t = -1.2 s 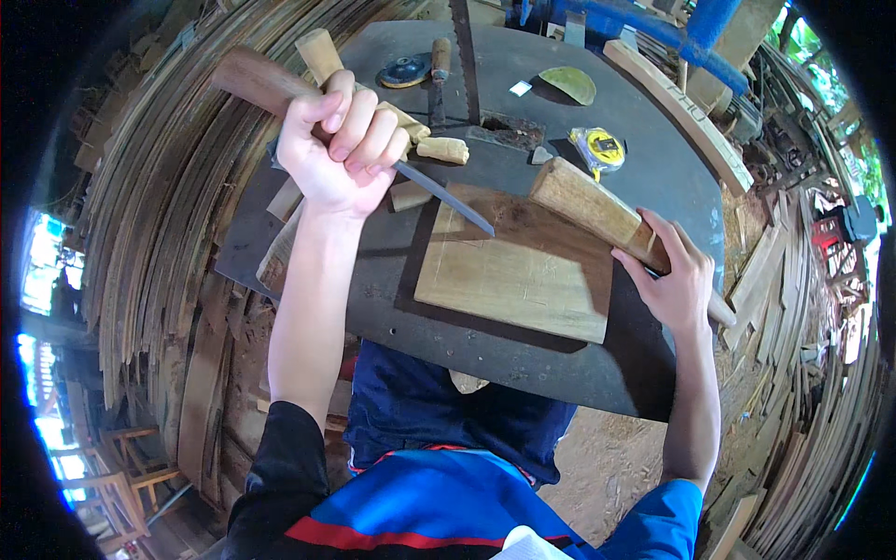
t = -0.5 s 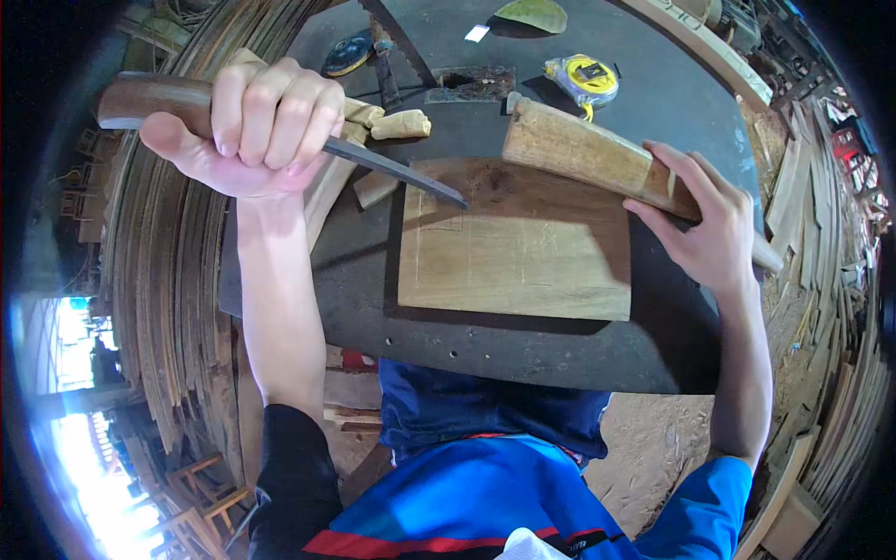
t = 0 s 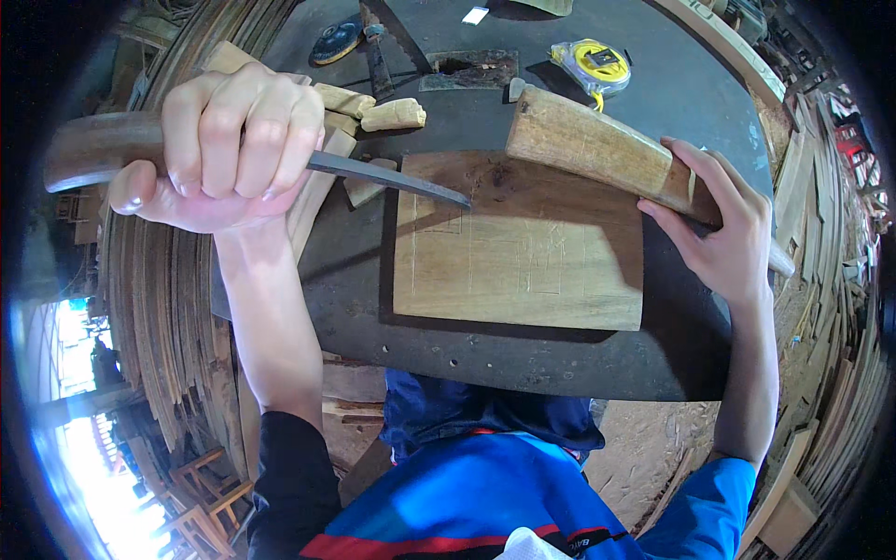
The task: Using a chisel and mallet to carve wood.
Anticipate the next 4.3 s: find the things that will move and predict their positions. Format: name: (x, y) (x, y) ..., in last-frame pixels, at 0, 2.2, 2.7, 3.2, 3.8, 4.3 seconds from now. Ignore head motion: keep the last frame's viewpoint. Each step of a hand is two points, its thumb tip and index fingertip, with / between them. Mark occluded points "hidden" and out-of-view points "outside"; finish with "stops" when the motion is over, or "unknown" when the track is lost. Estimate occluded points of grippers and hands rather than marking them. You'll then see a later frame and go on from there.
wood-handled chisel: (151, 143) outside outside (228, 220) (276, 534) (139, 483)
left hand: (128, 206)/(183, 191) outside/(438, 30) (442, 52)/(379, 80) (279, 266)/(299, 252) outside outside

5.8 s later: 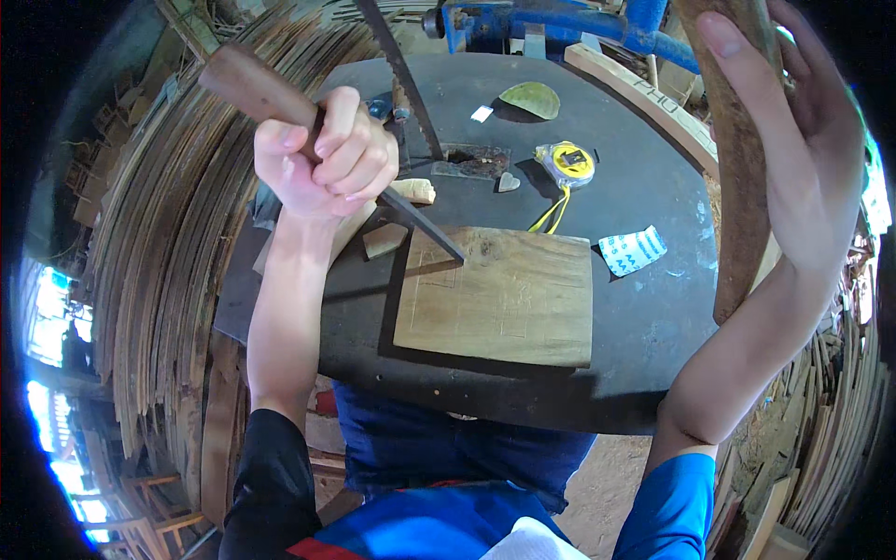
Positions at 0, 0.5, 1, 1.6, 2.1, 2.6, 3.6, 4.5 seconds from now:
wood-handled chisel: (291, 109) (307, 115) (290, 160) (273, 157) (265, 176) (294, 163) (478, 109) (417, 111)
wooden club mallet: (739, 147) (732, 98) (761, 138) (754, 183) hidden hidden hidden outside
left hand: (292, 130)/(313, 153) (347, 144)/(351, 156) (306, 226)/(321, 217) (273, 200)/(292, 197) (281, 220)/(290, 221) (317, 206)/(318, 207) (530, 171)/(499, 178) (481, 177)/(454, 186)
right hand: (693, 6)/outside (714, 19)/outside (720, 14)/outside outside unknown

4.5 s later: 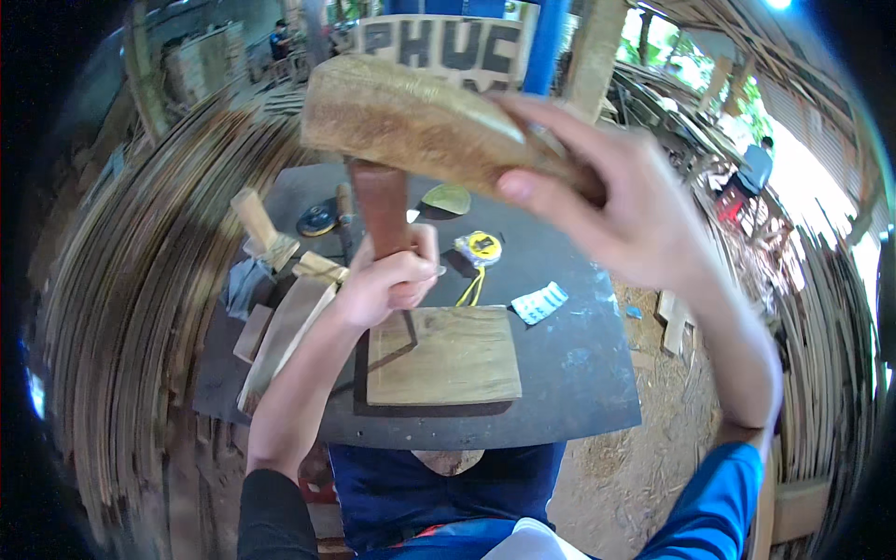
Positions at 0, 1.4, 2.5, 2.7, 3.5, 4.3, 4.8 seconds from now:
wood-handled chisel: (388, 231) (363, 225) (393, 246) (396, 255) (282, 337) (288, 304) (302, 274)
wooden club mallet: (469, 140) (527, 317) (523, 319) (522, 319) (512, 326) (525, 308) (510, 303)
left hand: (430, 271)/(412, 279) (394, 230)/(376, 250) (427, 261)/(401, 269) (433, 272)/(405, 278) (319, 347)/(301, 353) (324, 310)/(314, 321) (323, 296)/(321, 298)
right hand: (508, 193)/(506, 122) (525, 335)/(533, 286) unknown

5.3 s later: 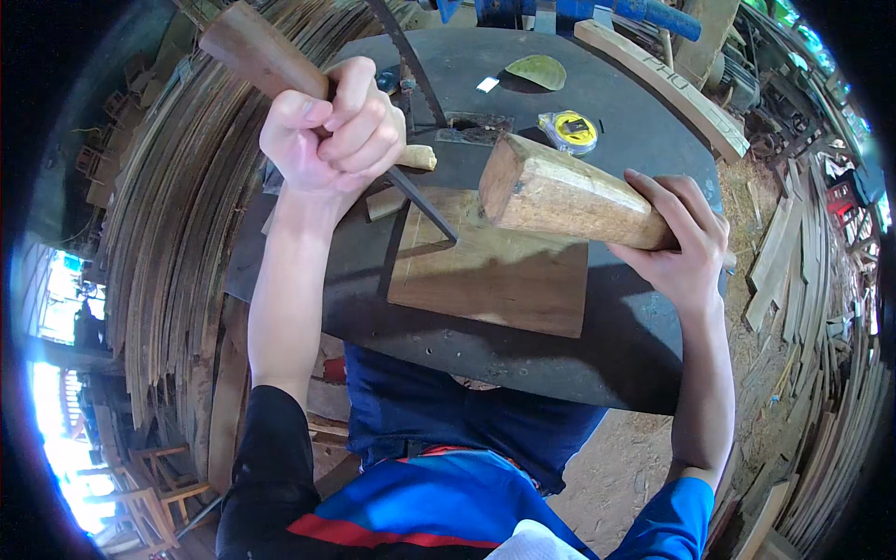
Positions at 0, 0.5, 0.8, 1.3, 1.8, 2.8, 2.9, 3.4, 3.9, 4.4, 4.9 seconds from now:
wood-handled chisel: (305, 84) (287, 142) (294, 132) (297, 135) (338, 103) (457, 71) (462, 74) (468, 76) (449, 94) (313, 331) (231, 296)
wooden club mallet: (591, 204) (594, 210) (626, 193) (798, 179) (761, 94) hidden hidden hidden hidden (618, 145) (605, 157)
left hand: (312, 112)/(321, 126) (313, 176)/(307, 179) (316, 170)/(318, 163) (318, 167)/(319, 163) (389, 139)/(385, 148) (507, 127)/(491, 144) (505, 124)/(488, 145) (514, 122)/(500, 145) (497, 147)/(477, 154) (312, 352)/(329, 297) (213, 320)/(263, 282)
right hand: (618, 233)/(634, 178) (612, 241)/(632, 175) (610, 222)/(667, 150) (765, 178)/(778, 168) (738, 167)/(769, 140) unknown

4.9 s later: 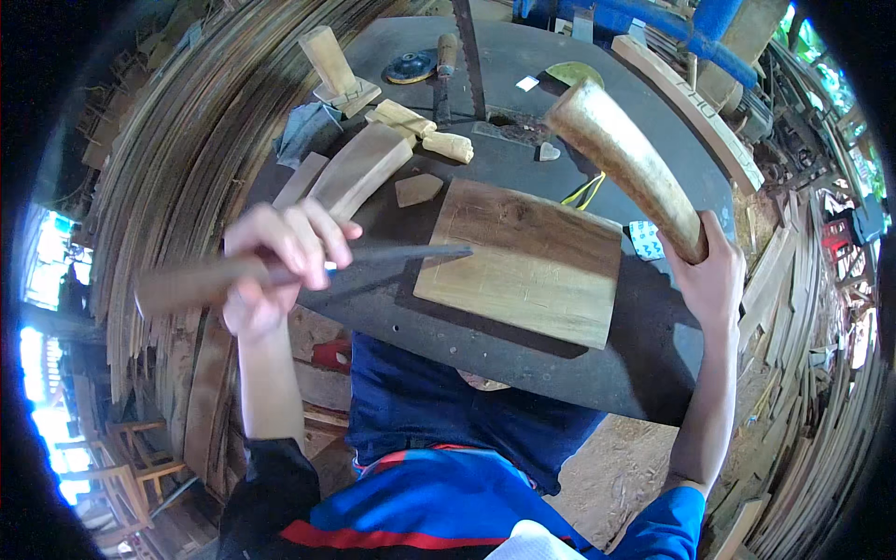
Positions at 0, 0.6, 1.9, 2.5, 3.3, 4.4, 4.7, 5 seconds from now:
wood-handled chisel: (259, 272) (339, 82) (360, 101) (452, 81) (545, 77) (307, 140) (264, 317) (275, 373)
wooden club mallet: (641, 175) (637, 176) (631, 187) (796, 84) hidden (679, 157) (639, 159) (631, 175)
left hand: (237, 300)/(296, 259) (329, 87)/(348, 118) (356, 72)/(361, 110) (526, 125)/(497, 148) (607, 139)/(564, 154) (378, 139)/(371, 178) (278, 335)/(308, 317) (311, 408)/(323, 371)
right hand: (668, 236)/(694, 228) (663, 237)/(688, 225) (659, 242)/(684, 232) (772, 194)/(805, 187) unknown

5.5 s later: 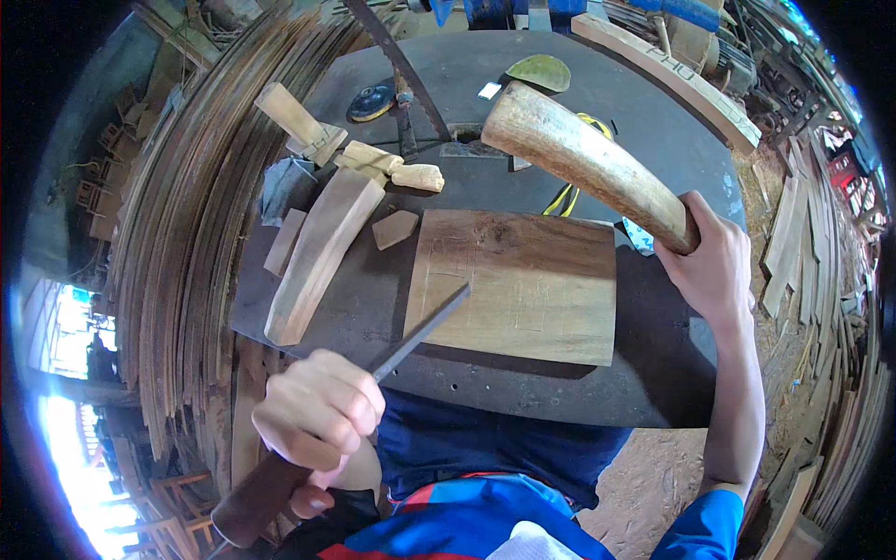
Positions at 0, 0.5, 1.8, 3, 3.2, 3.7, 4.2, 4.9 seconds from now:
wood-handled chisel: (284, 473) (253, 443) (214, 277) (205, 277) (202, 271) (265, 136) (241, 179) (242, 174)
wooden club mallet: (609, 171) (604, 176) (593, 199) stops
left hand: (335, 521)/(328, 455) (316, 482)/(316, 442) (204, 315)/(242, 298) (205, 310)/(241, 300) (203, 296)/(240, 292) (255, 138)/(280, 167) (225, 171)/(259, 199) (225, 175)/(257, 203)
right hand: (664, 239)/(681, 215) (660, 243)/(677, 216) (652, 252)/(668, 223) (653, 257)/(666, 226) stops

